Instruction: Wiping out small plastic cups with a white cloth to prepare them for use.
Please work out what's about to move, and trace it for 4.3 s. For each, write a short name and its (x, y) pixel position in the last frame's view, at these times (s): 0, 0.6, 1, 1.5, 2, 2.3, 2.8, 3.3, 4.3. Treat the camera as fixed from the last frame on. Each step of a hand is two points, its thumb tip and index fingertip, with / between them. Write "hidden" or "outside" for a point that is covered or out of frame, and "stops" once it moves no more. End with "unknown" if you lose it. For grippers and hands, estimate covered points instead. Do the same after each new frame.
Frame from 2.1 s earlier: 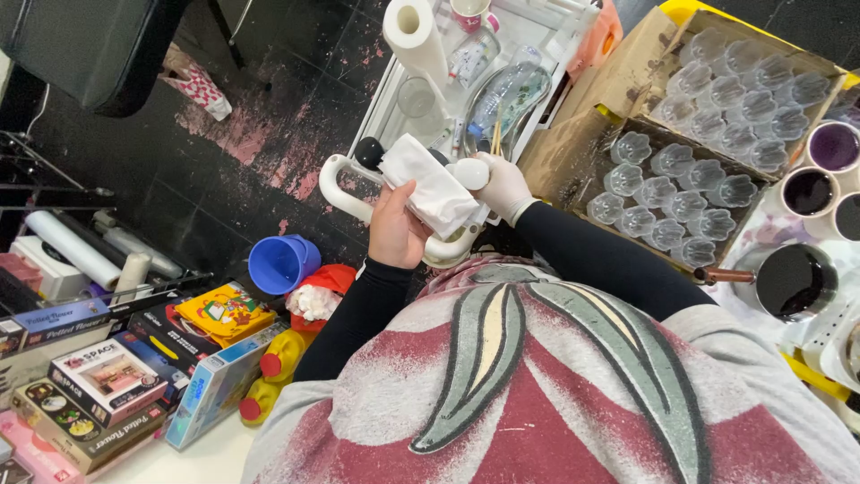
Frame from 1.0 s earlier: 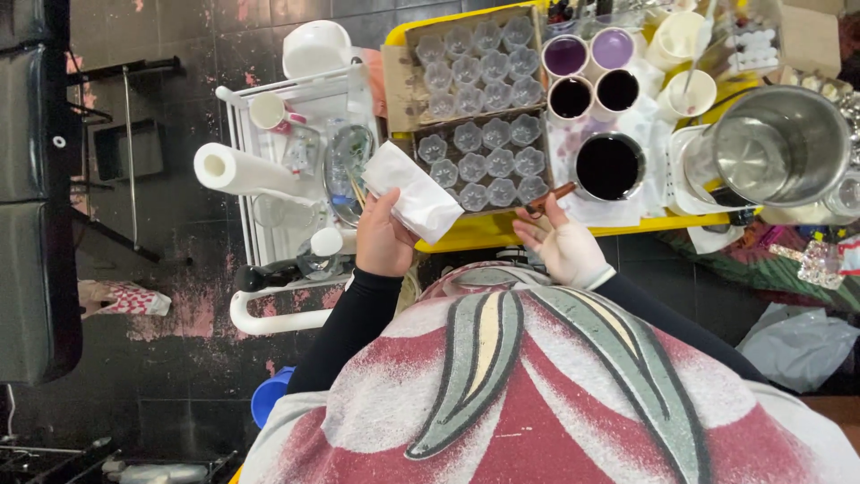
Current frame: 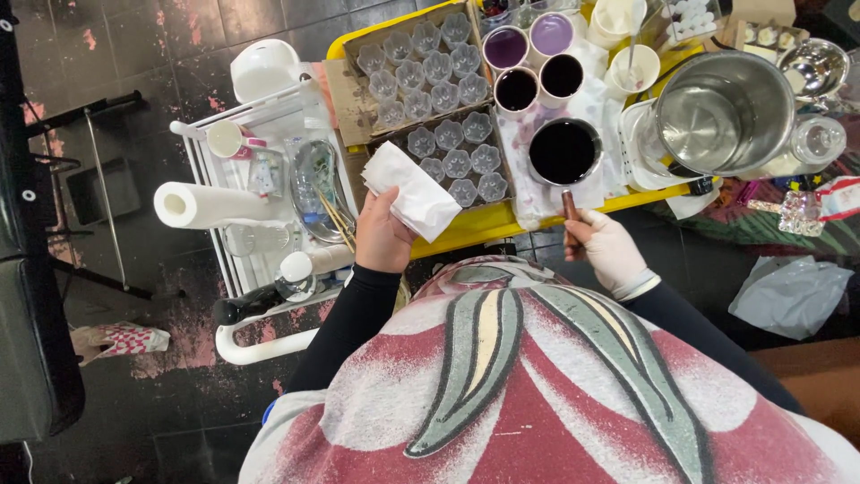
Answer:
white cloth: (411, 191) (424, 190) (436, 184) (454, 183) (449, 161) (474, 133) (487, 143) (460, 97) (509, 168)
small metal pot with wooden handle: (563, 152) (569, 160) (567, 161) (543, 180) stops
small clear plastic cup: (371, 58) (371, 58) (371, 58) (371, 58) (371, 58) (371, 58) (375, 64) (388, 112) (439, 232)
left hand: (391, 190)/(396, 170) (404, 188)/(408, 166) (415, 182)/(419, 162) (423, 177)/(436, 164) (427, 156)/(438, 152) (404, 108)/(377, 88) (404, 83)/(370, 72) (434, 135)/(408, 95) (474, 205)/(436, 139)
right hand: (569, 224)/(557, 215) (647, 193)/(642, 198) (632, 201)/(631, 200) (580, 226)/(571, 229) (449, 160)/(441, 151) (475, 127)/(466, 111) (502, 126)/(488, 118) (478, 111)/(468, 99) (519, 178)/(498, 153)

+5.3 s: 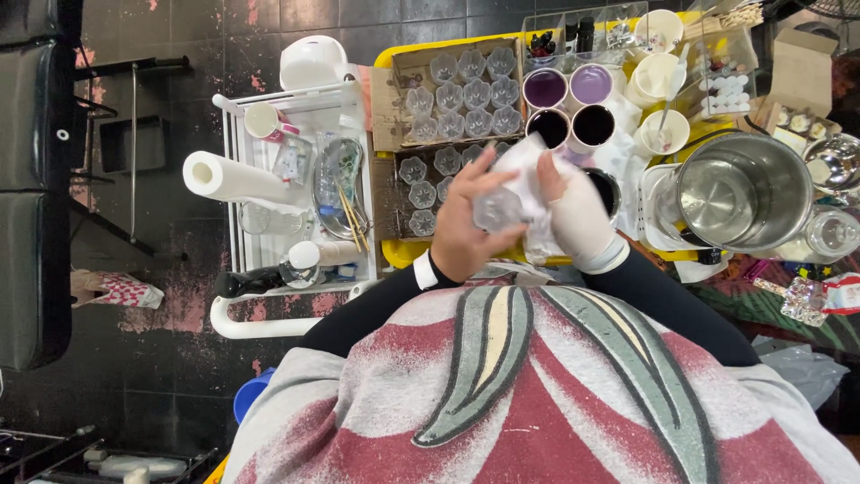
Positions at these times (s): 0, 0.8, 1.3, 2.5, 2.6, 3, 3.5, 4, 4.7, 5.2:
white cloth: (532, 181) (508, 198) (500, 187) (506, 173) (515, 195) (574, 133) (512, 229) (522, 166) (541, 210) (538, 207)
small clear plastic cup: (497, 211) (491, 167) (481, 162) (519, 202) (510, 194) (500, 179) (488, 190) (512, 202) (411, 88) (418, 69)
left hand: (524, 229)/(508, 175) (459, 157)/(496, 150) (451, 158)/(494, 152) (534, 220)/(512, 190) (531, 211)/(505, 174) (514, 209)/(494, 157) (488, 205)/(493, 168) (525, 226)/(519, 185) (423, 103)/(403, 74) (436, 84)/(405, 59)
right hand: (552, 159)/(524, 203) (503, 227)/(488, 202) (499, 216)/(481, 191) (536, 183)/(518, 181) (547, 194)/(538, 198) (575, 155)/(566, 137) (540, 237)/(515, 230) (540, 170)/(502, 161) (528, 224)/(524, 209) (525, 220)/(521, 207)

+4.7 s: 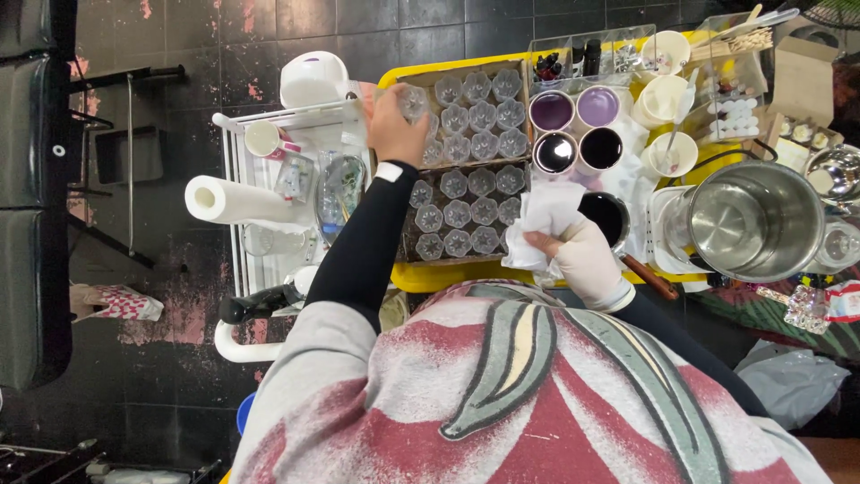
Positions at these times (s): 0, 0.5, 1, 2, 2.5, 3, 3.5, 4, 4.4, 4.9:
white cloth: (543, 222) (539, 219) (534, 217) (533, 189) (526, 183) (543, 194) (561, 177) (525, 219) (518, 189) (544, 182)
small clear plastic cup: (413, 102) (420, 84) (422, 85) (430, 89) stops
small clear plastic cup: (447, 90) (447, 90) (442, 68) (507, 185) (529, 227) (529, 224) (543, 202) (523, 194) (510, 197) (491, 185)
left hand: (424, 115)/(405, 86) (436, 96)/(406, 72) (461, 93)/(430, 86) (508, 191)/(498, 178) (534, 236)/(513, 203) (531, 232)/(512, 202) (523, 215)/(513, 177) (502, 191)/(506, 161) (507, 192)/(507, 160) (475, 182)/(477, 149)
right hand: (530, 236)/(526, 221) (527, 232)/(522, 219) (525, 231)/(518, 220) (533, 205)/(528, 179) (549, 202)/(519, 194) (540, 222)/(523, 197) (543, 215)/(539, 185) (528, 224)/(527, 204) (516, 210)/(509, 171) (551, 192)/(534, 178)

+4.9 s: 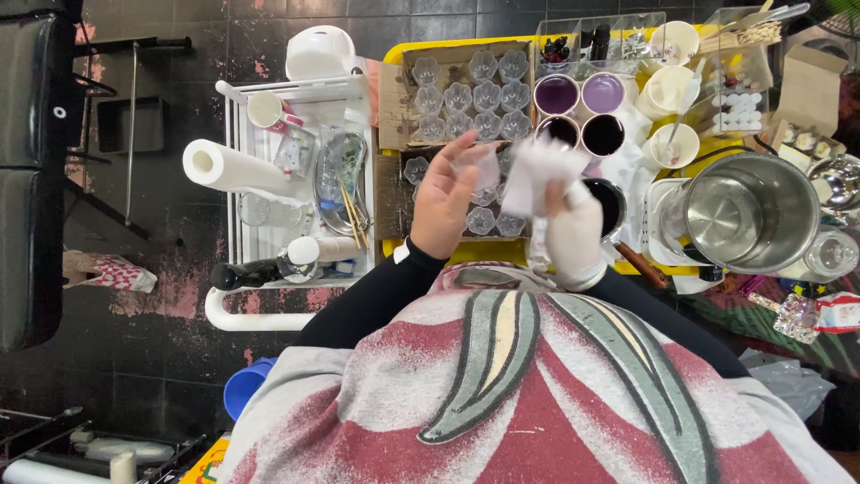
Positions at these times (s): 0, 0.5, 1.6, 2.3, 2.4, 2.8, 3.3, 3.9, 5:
white cloth: (539, 175) (482, 218) (481, 178) (533, 173) (532, 174) (501, 171) (536, 199) (553, 209) (532, 224)
small clear plastic cup: (477, 167) (493, 170) hidden (473, 172) (488, 178) (516, 211) (449, 134) (443, 65) hidden
left hand: (469, 171)/(473, 137) (472, 171)/(484, 146) (458, 165)/(487, 142) (442, 170)/(467, 130) (497, 202)/(486, 143) (532, 225)/(516, 198) (464, 150)/(434, 100) (457, 80)/(439, 44) (492, 83)/(468, 53)
right hand: (545, 186)/(529, 171) (513, 217)/(492, 188) (499, 205)/(509, 154) (543, 189)/(528, 175) (554, 171)/(535, 162) (549, 181)/(509, 187) (566, 186)/(534, 178) (558, 217)/(556, 184) (541, 236)/(547, 197)

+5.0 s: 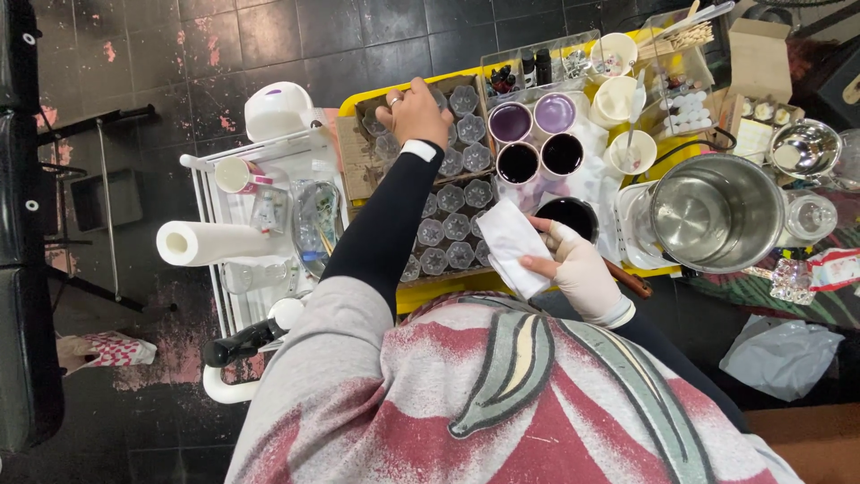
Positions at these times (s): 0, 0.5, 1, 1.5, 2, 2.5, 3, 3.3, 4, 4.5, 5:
white cloth: (512, 247) (521, 193) (506, 192) (488, 205) (472, 213) (520, 194) (478, 175) (433, 212) (419, 224) (437, 186) (462, 190)
small clear plastic cup: (433, 101) (477, 191) (493, 219) (478, 231) (481, 232) (484, 233) (471, 231) hidden hidden hidden (439, 226)
left hand: (448, 114)/(421, 91) (468, 183)/(471, 165) (507, 228)/(484, 180) (495, 226)/(486, 192) (485, 241)/(490, 221) (487, 235)/(479, 186) (481, 220)/(475, 184) (436, 200)/(438, 171) (414, 202)/(440, 186) (436, 204)/(455, 182) (430, 207)/(438, 179)
right hand: (522, 259)/(521, 219) (530, 212)/(527, 188) (518, 223)/(504, 210) (515, 240)/(503, 208) (508, 244)/(485, 216) (537, 207)/(523, 191) (473, 260)/(493, 177) (460, 299)/(449, 221) (462, 257)/(434, 244) (468, 237)/(447, 201) (480, 231)/(490, 181)

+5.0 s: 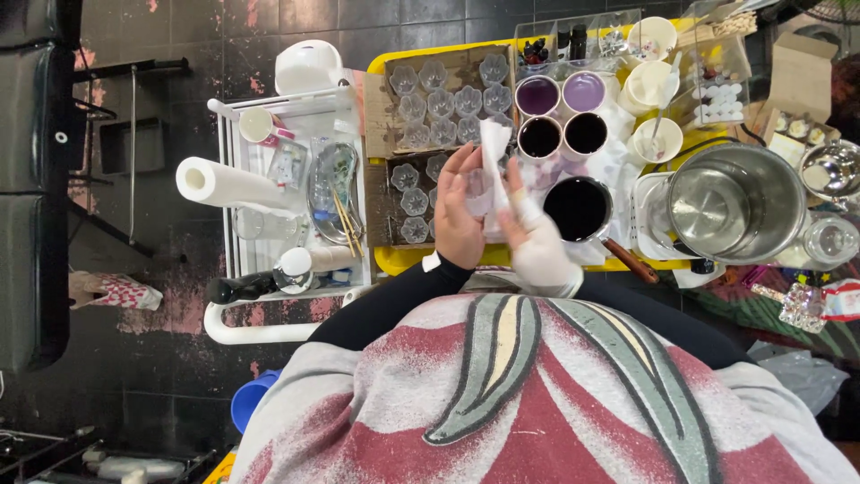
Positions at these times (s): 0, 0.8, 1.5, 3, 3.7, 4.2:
white cloth: (494, 164) (506, 155) (498, 182) (495, 219) (540, 215) (544, 216)
small clear plastic cup: (474, 184) (484, 199) (494, 213) (476, 143) (480, 77) (478, 79)
left hand: (460, 178)/(471, 150) (483, 192)/(498, 166) (520, 245)/(506, 191) (494, 165)/(473, 120) (496, 88)/(480, 49) (488, 89)/(467, 63)
right hand: (507, 209)/(525, 158) (496, 233)/(496, 181) (539, 197)/(508, 172) (518, 229)/(506, 200) (563, 223)/(551, 202) (565, 225)/(556, 205)

